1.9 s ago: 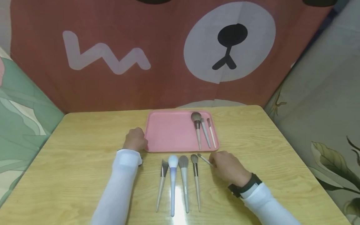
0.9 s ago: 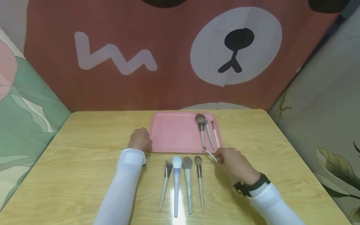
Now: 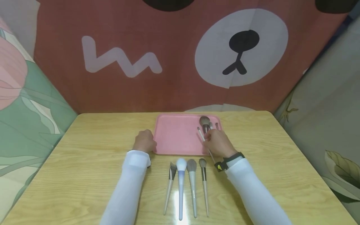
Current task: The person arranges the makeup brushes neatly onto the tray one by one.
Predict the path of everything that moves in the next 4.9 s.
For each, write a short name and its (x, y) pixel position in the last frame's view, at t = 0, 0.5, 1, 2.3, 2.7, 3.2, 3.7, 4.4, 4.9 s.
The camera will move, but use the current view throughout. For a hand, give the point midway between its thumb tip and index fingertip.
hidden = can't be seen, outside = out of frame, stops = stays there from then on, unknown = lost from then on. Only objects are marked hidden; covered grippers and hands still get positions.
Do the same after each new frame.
thin small eyeshadow brush: (206, 144) (199, 134) stops
medium brush with dark ferrule: (205, 186) (205, 186) (205, 186) (205, 186) (205, 186) (205, 186) (205, 186) (214, 180) (222, 173)
right hand: (207, 140) (202, 130) (199, 125) (200, 124) (200, 132) (204, 145) (207, 170) (215, 177) (219, 173)

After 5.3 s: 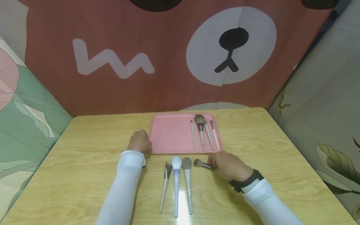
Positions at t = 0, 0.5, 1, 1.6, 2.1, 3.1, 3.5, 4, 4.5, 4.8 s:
medium brush with dark ferrule: (217, 169) (217, 169) (217, 169) (217, 170) (217, 169) (217, 169) (217, 167) (201, 151) (190, 135) (187, 133)
right hand: (215, 170) (214, 170) (214, 170) (213, 170) (213, 170) (213, 170) (214, 166) (200, 149) (192, 134) (189, 128)

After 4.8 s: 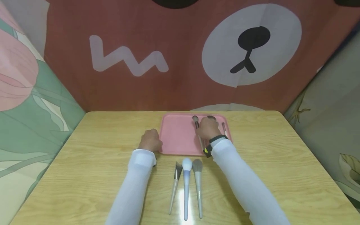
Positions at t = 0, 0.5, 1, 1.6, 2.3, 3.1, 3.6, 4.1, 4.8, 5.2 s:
gray-bristled brush with pale green handle: (199, 187) (199, 187) (199, 187) (199, 187) (199, 187) (199, 187) (201, 187) (219, 177) (220, 173) (220, 173)
right hand: (201, 130) (199, 131) (199, 130) (199, 130) (201, 139) (203, 171) (204, 185) (218, 176) stops

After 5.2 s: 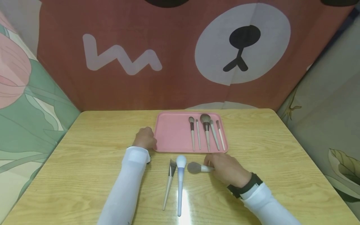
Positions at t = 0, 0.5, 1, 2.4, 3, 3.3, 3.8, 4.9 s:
gray-bristled brush with pale green handle: (214, 170) (214, 170) (214, 170) (214, 170) (214, 170) (213, 168) (206, 159) (181, 131)
right hand: (210, 171) (209, 171) (209, 170) (210, 170) (209, 170) (209, 167) (202, 154) (184, 129)

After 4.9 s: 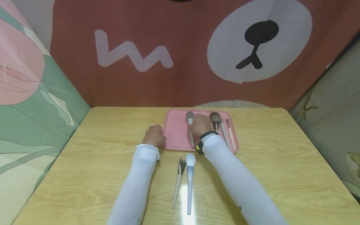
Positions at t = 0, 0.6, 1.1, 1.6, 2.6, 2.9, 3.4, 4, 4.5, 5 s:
white-bristled brush with light blue handle: (190, 184) (190, 184) (190, 184) (190, 184) (190, 184) (190, 184) (190, 184) (199, 182) (217, 171) (218, 168)
right hand: (194, 127) (195, 126) (196, 126) (195, 127) (193, 137) (192, 142) (195, 168) (200, 183) (215, 171) (213, 168)

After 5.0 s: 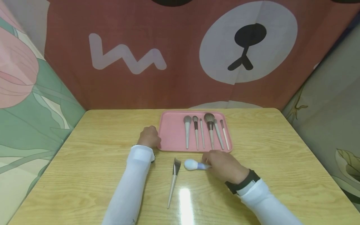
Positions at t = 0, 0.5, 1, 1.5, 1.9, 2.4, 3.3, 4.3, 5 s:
white-bristled brush with light blue handle: (212, 167) (213, 168) (212, 169) (213, 168) (213, 168) (213, 167) (211, 166) (181, 132) (176, 131)
right hand: (207, 167) (207, 169) (206, 169) (207, 169) (208, 168) (206, 168) (204, 165) (180, 127) (177, 127)

